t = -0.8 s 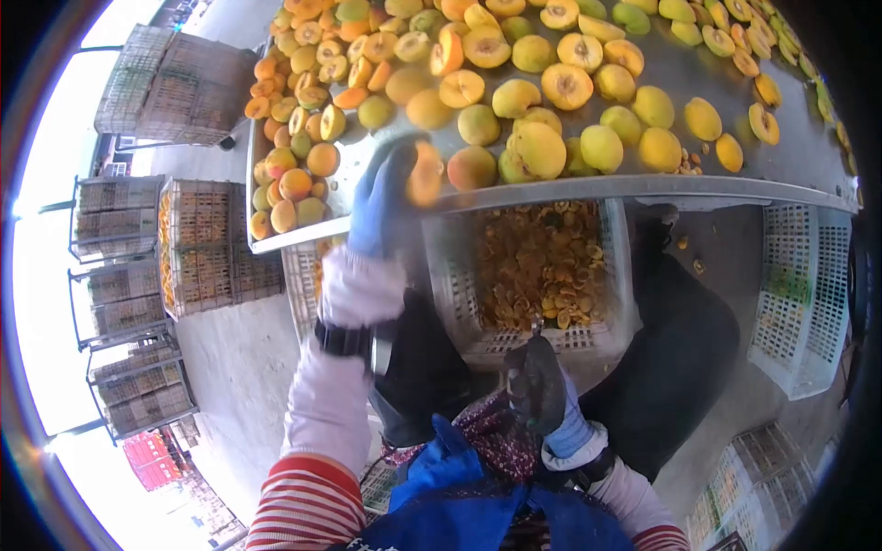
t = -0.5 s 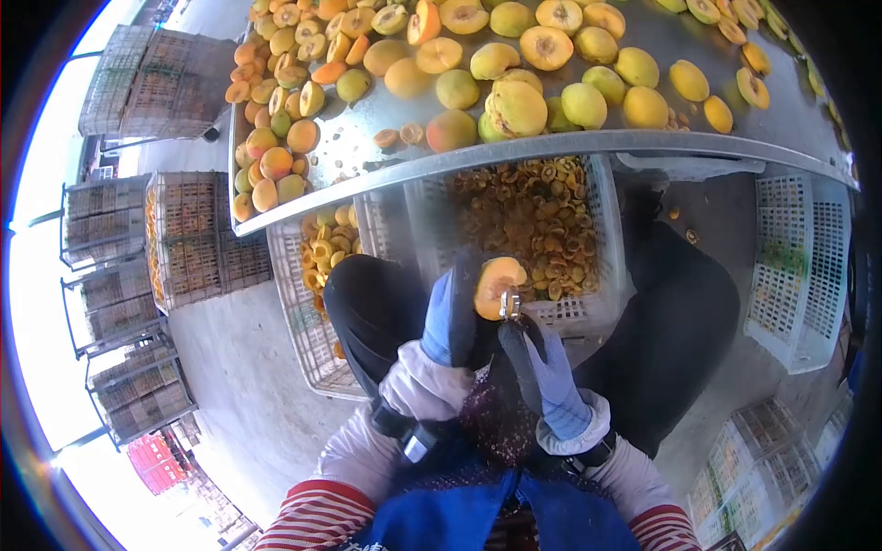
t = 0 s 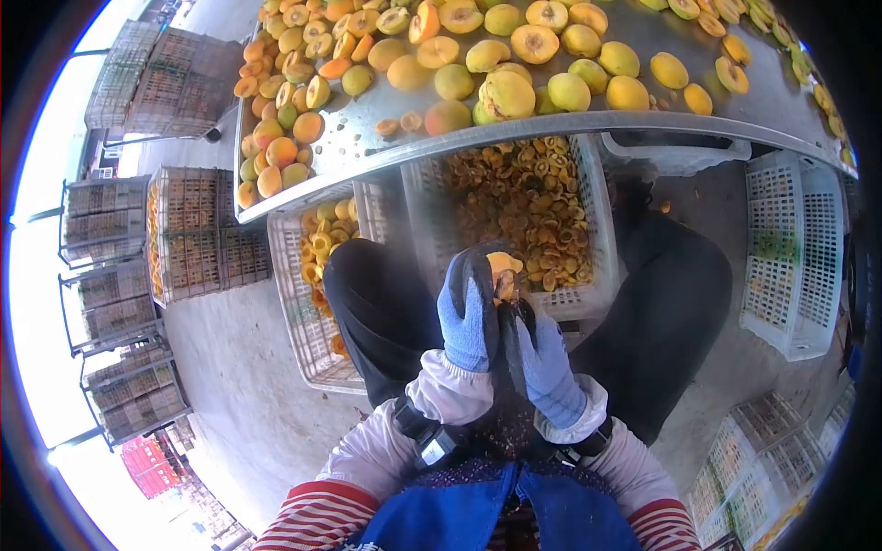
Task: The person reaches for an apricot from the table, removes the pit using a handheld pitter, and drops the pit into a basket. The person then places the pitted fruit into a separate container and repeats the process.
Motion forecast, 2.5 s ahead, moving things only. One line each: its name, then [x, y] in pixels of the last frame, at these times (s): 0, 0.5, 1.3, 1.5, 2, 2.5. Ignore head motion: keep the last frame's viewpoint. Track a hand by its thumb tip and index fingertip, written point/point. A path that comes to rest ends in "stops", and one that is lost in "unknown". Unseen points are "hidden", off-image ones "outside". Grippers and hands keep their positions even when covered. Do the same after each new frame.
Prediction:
yellow-orange apricot half: [503, 273] [516, 292] hidden hidden hidden hidden
red-blushed apricot half: [448, 118] [448, 118] [448, 118] [455, 110] [459, 236] [485, 276]
metal handheld pitter: [509, 299] [504, 294] [497, 288] [504, 279] [517, 262] [532, 275]
apricot pit: hidden hidden [489, 279] [498, 271] [504, 255] hidden
left hand: [479, 272]/[486, 252] [504, 280]/[514, 264] [426, 121]/[398, 110] [464, 128]/[433, 100] [449, 271]/[451, 217] [474, 258]/[477, 249]
right hand: [508, 329]/[518, 297] [521, 324]/[490, 362] [507, 301]/[483, 332] [513, 291]/[488, 323] [524, 274]/[493, 298] [515, 311]/[521, 287]

